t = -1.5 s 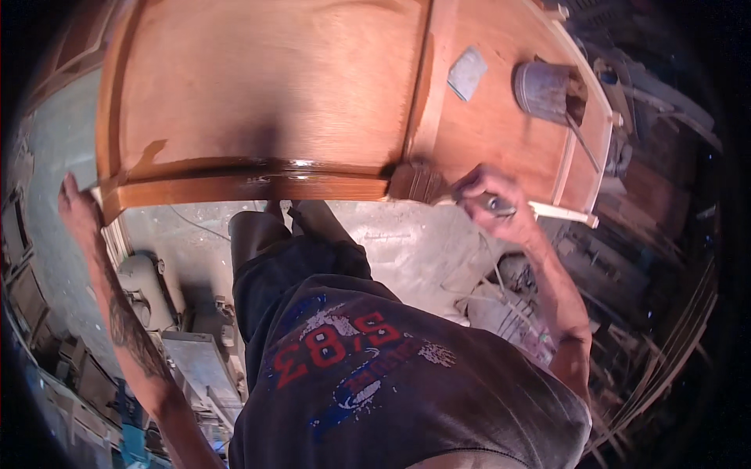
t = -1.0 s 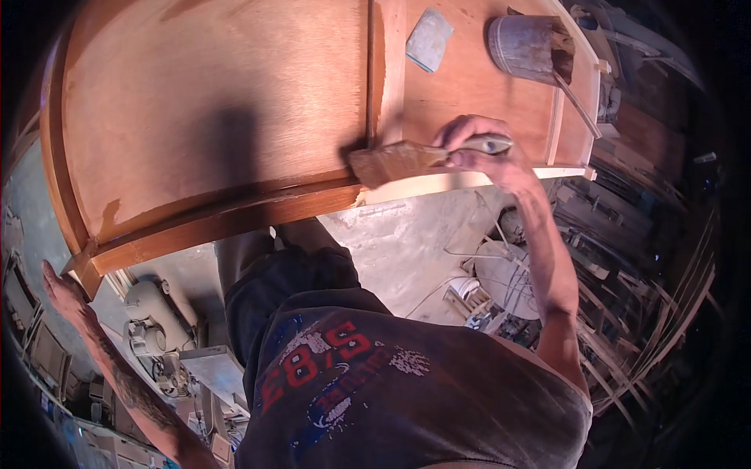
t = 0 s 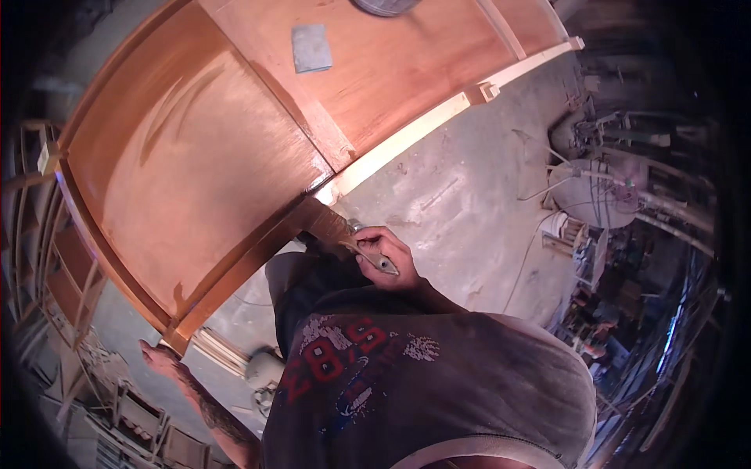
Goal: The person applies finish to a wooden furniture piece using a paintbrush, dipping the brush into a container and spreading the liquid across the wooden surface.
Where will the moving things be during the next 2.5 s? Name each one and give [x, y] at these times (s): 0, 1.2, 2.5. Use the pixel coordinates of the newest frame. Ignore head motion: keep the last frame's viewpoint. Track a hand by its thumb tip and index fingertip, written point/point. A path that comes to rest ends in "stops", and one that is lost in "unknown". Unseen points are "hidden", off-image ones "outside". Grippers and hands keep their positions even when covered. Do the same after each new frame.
wide wooden-handled paintbrush: [343, 234] [433, 143] [462, 119]
left hand: [138, 343]/[146, 343] [135, 341]/[145, 343] [149, 352]/[129, 340]
right hand: [362, 261]/[363, 254] [445, 183]/[448, 172] [443, 138]/[437, 135]

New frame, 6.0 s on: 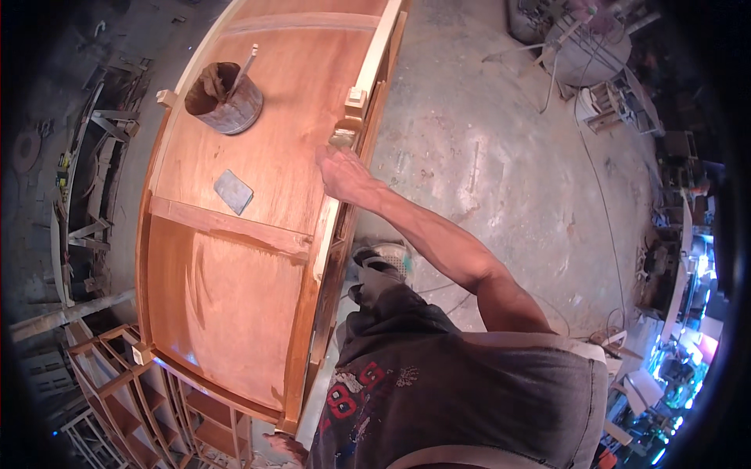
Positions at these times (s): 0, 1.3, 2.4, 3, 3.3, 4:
wide wooden-handled paintbrush: [343, 138] [366, 114] [349, 224] [313, 208] [288, 187] [177, 184]
left hand: [262, 444]/[266, 446] [269, 423]/[282, 423] [270, 424]/[282, 421] [270, 417]/[270, 426] [224, 362]/[214, 366] unknown
right hand: [330, 162]/[323, 154] [386, 117]/[376, 119] [369, 236]/[361, 244] [323, 185]/[321, 185] [276, 163]/[277, 163] [183, 172]/[188, 175]

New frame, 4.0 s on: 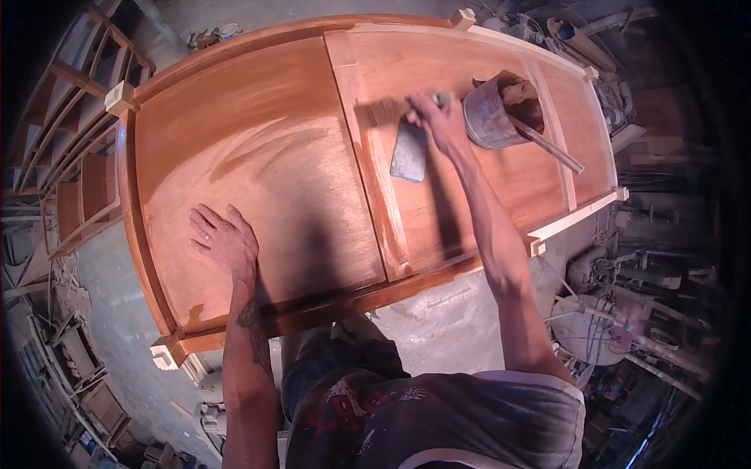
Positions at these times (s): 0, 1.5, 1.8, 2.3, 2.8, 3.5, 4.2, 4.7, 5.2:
wide wooden-handled paintbrush: [399, 109] hidden [345, 26] [380, 219] [411, 254] [357, 276] [411, 217] [432, 262] [448, 319]

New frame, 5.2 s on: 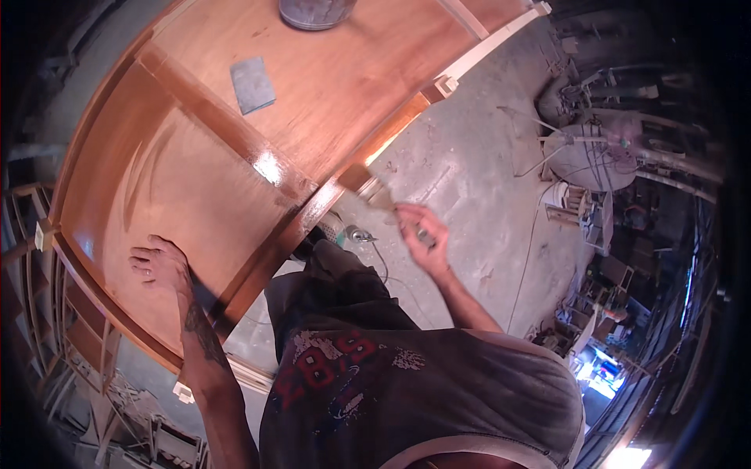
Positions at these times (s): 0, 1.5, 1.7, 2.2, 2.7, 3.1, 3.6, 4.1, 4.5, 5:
wide wooden-handled paintbrush: [380, 198] [441, 146] [427, 161] [385, 213] [340, 120] [312, 66] outside outside outside outside
grey sandpaper piece: [252, 84] [252, 84] [252, 84] [252, 84] [252, 84] [255, 69] [295, 42] stops
left hand: [150, 237]/[131, 251] [148, 232]/[128, 247] [149, 235]/[130, 250] [153, 233]/[133, 246] [155, 218]/[136, 228] [154, 223]/[134, 232] unknown
right hand: [392, 239]/[386, 226] [447, 178]/[449, 163] [430, 199]/[431, 186] [388, 248]/[383, 239] [275, 65]/[268, 57] [261, 87]/[248, 79] outside outside outside outside

